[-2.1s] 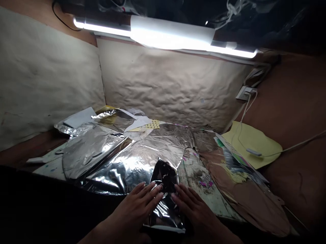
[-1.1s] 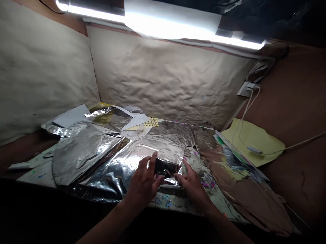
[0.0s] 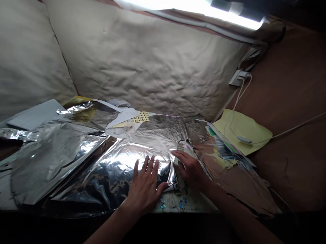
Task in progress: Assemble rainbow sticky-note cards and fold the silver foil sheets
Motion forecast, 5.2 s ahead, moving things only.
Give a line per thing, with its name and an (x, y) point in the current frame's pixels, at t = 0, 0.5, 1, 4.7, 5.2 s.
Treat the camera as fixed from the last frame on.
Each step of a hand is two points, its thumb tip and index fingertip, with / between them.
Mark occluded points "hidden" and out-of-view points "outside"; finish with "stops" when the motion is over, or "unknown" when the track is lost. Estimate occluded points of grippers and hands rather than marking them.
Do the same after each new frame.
small folded silver foil sheet: (166, 175) (155, 174) (155, 174) (182, 142) (168, 153)
left hand: (166, 181)/(160, 161) (142, 157)/(142, 155) (142, 161)/(146, 159) (150, 118)/(147, 119) (169, 143)/(163, 136)
right hand: (177, 162)/(168, 154) (167, 184)/(161, 166) (166, 185)/(161, 167) (192, 134)/(187, 136) (191, 132)/(194, 127)

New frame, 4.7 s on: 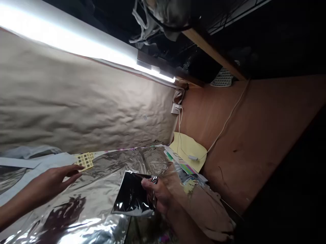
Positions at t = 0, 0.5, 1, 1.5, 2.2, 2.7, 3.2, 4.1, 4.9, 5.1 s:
small folded silver foil sheet: (134, 194) (119, 217) (112, 227) (112, 227) (112, 227) (112, 227) (112, 227) outside outside hidden
rainbow-striped card packet: (179, 161) (179, 161) (157, 165) (101, 177) (35, 210) outside outside outside outside outside
left hand: (84, 171)/(84, 171) (116, 204)/(112, 189) (69, 224)/(70, 197) (78, 217)/(84, 189) (37, 235)/(35, 242) unknown
right hand: (142, 182)/(140, 182) (147, 171)/(149, 163) unknown

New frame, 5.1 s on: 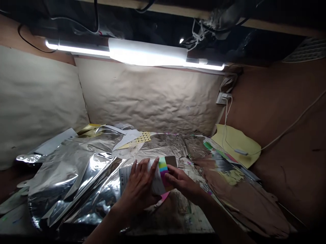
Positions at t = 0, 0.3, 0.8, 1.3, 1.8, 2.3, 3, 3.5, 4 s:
rainbow-striped card packet: (147, 179) (147, 171) (154, 179) (149, 179) (147, 182) (147, 184) (136, 183) stops
left hand: (159, 193)/(158, 158) (166, 186)/(147, 153) (158, 158)/(155, 145) (146, 155)/(148, 153) (148, 158)/(150, 151) (150, 163)/(148, 151) (148, 155)/(148, 154) (149, 158)/(148, 158) (149, 159)/(149, 157)
right hand: (167, 174)/(158, 165) (170, 164)/(175, 148) (162, 158)/(160, 142) (158, 157)/(153, 153) (157, 162)/(151, 152) (160, 162)/(156, 156) (149, 155)/(139, 148) (152, 157)/(146, 157) (148, 159)/(142, 154)

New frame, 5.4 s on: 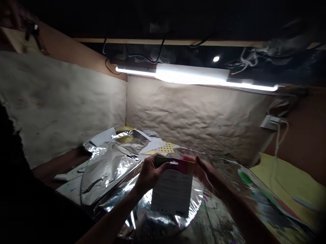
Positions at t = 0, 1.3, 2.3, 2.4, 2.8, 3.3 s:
rainbow-striped card packet: (173, 186) (68, 174) (74, 165) stops
large round silver foil sheet: (110, 168) (113, 165) (113, 156) (115, 154) (145, 163) (163, 179)
left hand: (172, 162)/(168, 159) (51, 173)/(42, 174) (101, 156)/(98, 153) (101, 154)/(98, 158) (121, 165)/(122, 166) (136, 192)/(142, 198)
right hand: (191, 156)/(182, 156) (95, 146)/(95, 143) (116, 126)/(118, 129) (123, 123)/(124, 126) (166, 148)/(165, 149) (179, 147)/(180, 146)

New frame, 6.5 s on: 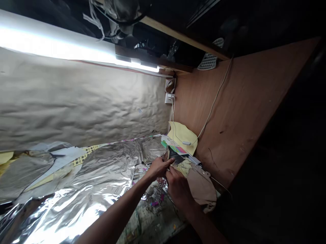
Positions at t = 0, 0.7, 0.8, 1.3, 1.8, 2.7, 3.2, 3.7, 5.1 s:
large round silver foil sheet: (87, 197) (85, 203) (76, 210) outside outside outside outside (92, 233) (108, 183)
left hand: (173, 160)/(168, 167) (57, 200)/(55, 197) (31, 211)/(27, 207) outside outside unknown
right hand: (168, 175)/(163, 175) (86, 221)/(83, 199) (75, 233)/(71, 211) outside/(58, 223) outside/(48, 212) (87, 151)/(66, 151) unknown

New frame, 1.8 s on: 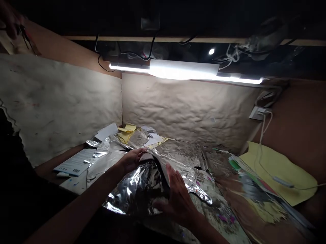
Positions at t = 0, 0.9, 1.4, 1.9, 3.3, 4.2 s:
large round silver foil sheet: (150, 180) (173, 159) (171, 207) (180, 195) (182, 169) (168, 189)
right hand: (153, 203)/(167, 165) (207, 142)/(195, 137) unknown

